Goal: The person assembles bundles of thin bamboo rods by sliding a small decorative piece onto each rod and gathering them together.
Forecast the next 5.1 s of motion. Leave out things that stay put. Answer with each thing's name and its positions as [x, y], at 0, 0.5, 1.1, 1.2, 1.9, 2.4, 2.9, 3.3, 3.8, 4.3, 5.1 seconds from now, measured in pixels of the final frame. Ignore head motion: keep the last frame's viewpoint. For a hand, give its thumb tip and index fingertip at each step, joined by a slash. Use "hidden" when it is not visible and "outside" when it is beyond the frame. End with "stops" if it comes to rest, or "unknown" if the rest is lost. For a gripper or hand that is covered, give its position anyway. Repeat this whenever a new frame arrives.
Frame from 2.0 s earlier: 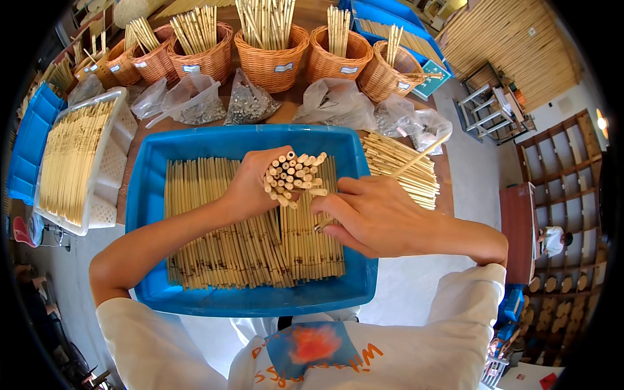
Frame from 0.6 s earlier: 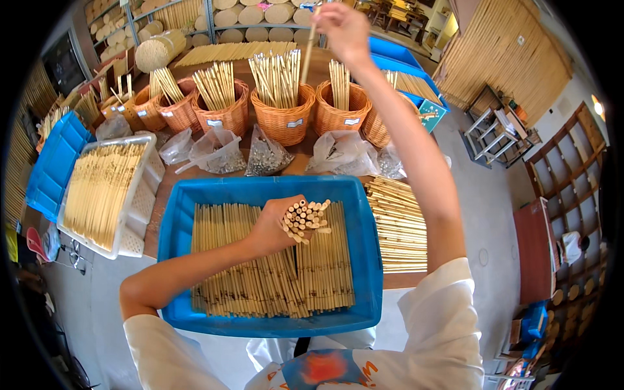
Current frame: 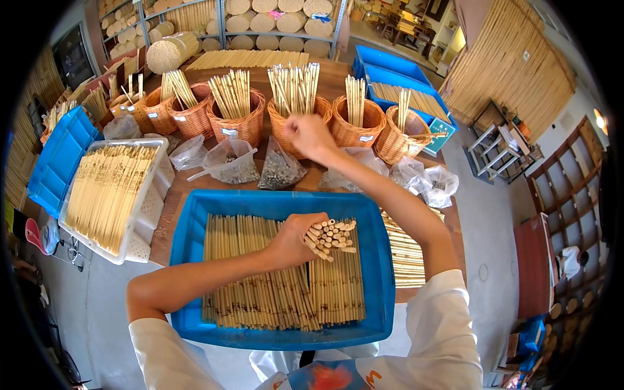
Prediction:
bundle of bamboo rods: [328, 238] [328, 239] [322, 239] [323, 240] [315, 238] [312, 238] [314, 244] [313, 246] [317, 245] [323, 250] [325, 250]
right hand: [292, 129]/[292, 127] [270, 163]/[271, 161] [283, 160]/[286, 159] [283, 161]/[284, 160] [282, 162]/[284, 163] [279, 138]/[279, 133] [359, 196]/[361, 185] [366, 246]/[372, 233] [353, 268]/[351, 262] [365, 270]/[355, 269] [357, 269]/[357, 259]

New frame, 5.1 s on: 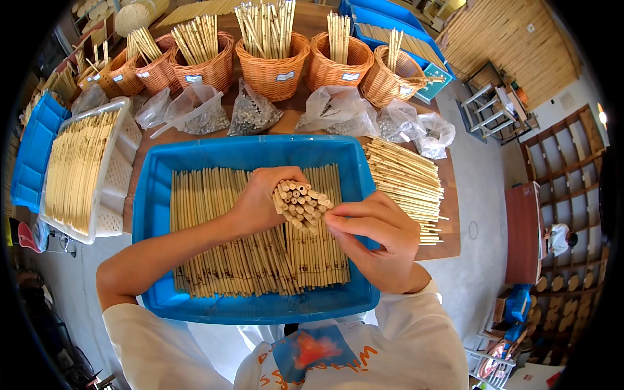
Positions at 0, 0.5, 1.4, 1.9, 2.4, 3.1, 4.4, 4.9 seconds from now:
single bamboo rod: hidden [327, 209] [333, 213] stops
right hand: [335, 230]/[332, 219] [335, 222]/[334, 211] [342, 223]/[353, 208] [357, 214]/[360, 209] [337, 217]/[351, 202] [343, 219]/[349, 207] [341, 222]/[346, 202] [342, 215]/[346, 207]

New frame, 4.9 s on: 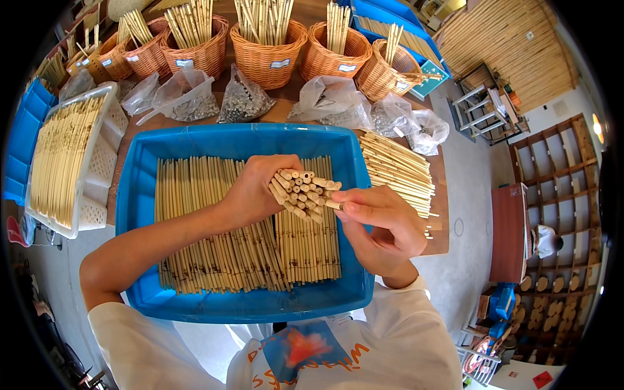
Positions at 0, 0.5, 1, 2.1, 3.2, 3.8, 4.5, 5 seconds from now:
bundle of bamboo rods: [301, 192] [296, 192] [305, 195] [287, 173] [287, 183] [215, 224] hidden hidden
single bamboo rod: [331, 204] [335, 206] [510, 202] [349, 158] [303, 230] hidden hidden hidden
left hand: [301, 198]/[299, 183] [300, 198]/[295, 183] [307, 202]/[302, 183] [303, 184]/[287, 173] [304, 189]/[291, 180] [214, 250]/[226, 248] [301, 250]/[308, 244] [292, 249]/[300, 240]
right hand: [339, 210]/[346, 203] [346, 213]/[379, 189] [545, 269]/[593, 272] [324, 224]/[315, 218] [299, 308]/[300, 301] [340, 274]/[350, 269] [343, 265]/[351, 259] [353, 253]/[362, 248]

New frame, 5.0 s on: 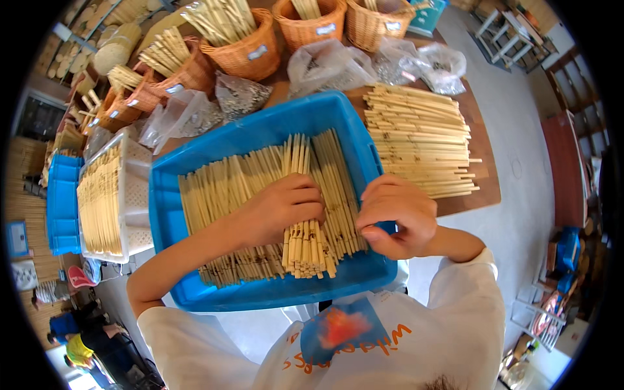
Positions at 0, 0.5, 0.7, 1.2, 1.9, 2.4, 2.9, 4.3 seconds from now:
bundle of bamboo rods: [304, 210] [280, 195] [283, 189] [288, 188] [301, 186] [291, 177] [294, 175] [298, 165]
single bamboo rod: hidden hidden hidden hidden [306, 227] [322, 195] [314, 196] [342, 174]
left hand: [309, 230]/[314, 220] [293, 198]/[293, 181] [299, 197]/[293, 174] [302, 200]/[294, 174] [306, 194]/[303, 173] [303, 192]/[300, 163] [305, 186]/[302, 161] [308, 180]/[305, 151]
right hand: [355, 228]/[362, 221] [337, 202]/[333, 192] [326, 211]/[325, 202] [297, 228]/[290, 226] [315, 260]/[326, 261] [336, 229]/[339, 210] [320, 213]/[307, 195] [350, 188]/[406, 181]

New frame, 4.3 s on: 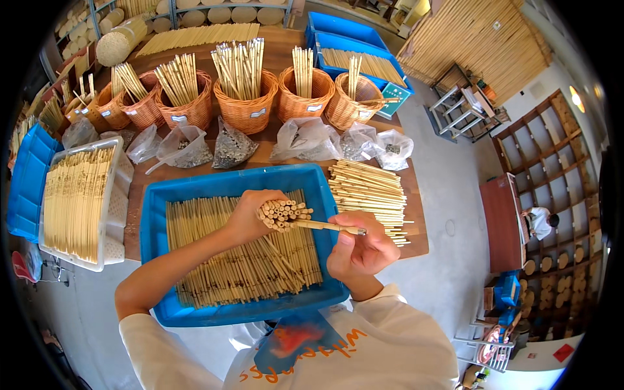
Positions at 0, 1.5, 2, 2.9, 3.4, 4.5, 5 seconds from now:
bundle of bamboo rods: [281, 214] [282, 219] [280, 217] [257, 188] [248, 189] [252, 192] [247, 198]
single bamboo rod: [322, 225] [323, 231] [325, 226] [332, 166] [349, 163] [267, 224] hidden
left hand: [286, 227]/[288, 205] [287, 230]/[287, 209] [287, 227]/[286, 206] [276, 205]/[274, 187] [271, 203]/[265, 194] [272, 205]/[267, 196] [274, 209]/[264, 200]
right hand: [336, 233]/[370, 230] [356, 239]/[363, 228] [335, 235]/[353, 214] [322, 226]/[312, 222] [316, 216]/[305, 210] [287, 233]/[286, 232] [298, 210]/[294, 205]

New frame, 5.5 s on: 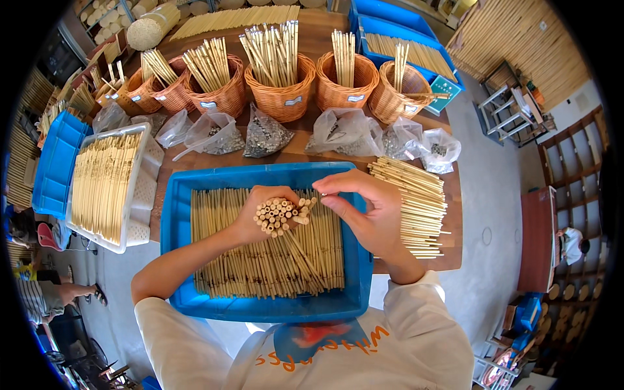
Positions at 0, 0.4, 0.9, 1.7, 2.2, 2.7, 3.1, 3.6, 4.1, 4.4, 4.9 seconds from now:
bundle of bamboo rods: [280, 215] [280, 218] [286, 220] [292, 217] [297, 218] [308, 200] [311, 194] [306, 184] [307, 186] [306, 185] [305, 193]
left hand: [302, 224]/[299, 208] [304, 224]/[299, 212] [301, 227]/[303, 210] [306, 225]/[306, 210] [307, 226]/[307, 209] [317, 213]/[311, 196] [318, 214]/[314, 190] [317, 204]/[316, 175] [317, 205]/[319, 180] [313, 199]/[314, 184] [316, 212]/[314, 185]
right hand: [324, 200]/[322, 187] [316, 208]/[314, 195] [328, 212]/[330, 200] [311, 239]/[305, 232] [328, 225]/[328, 221] [337, 222]/[348, 210] [312, 234]/[306, 228] [309, 215]/[308, 213] [308, 226]/[300, 210] [307, 214]/[300, 208] [315, 216]/[310, 221]

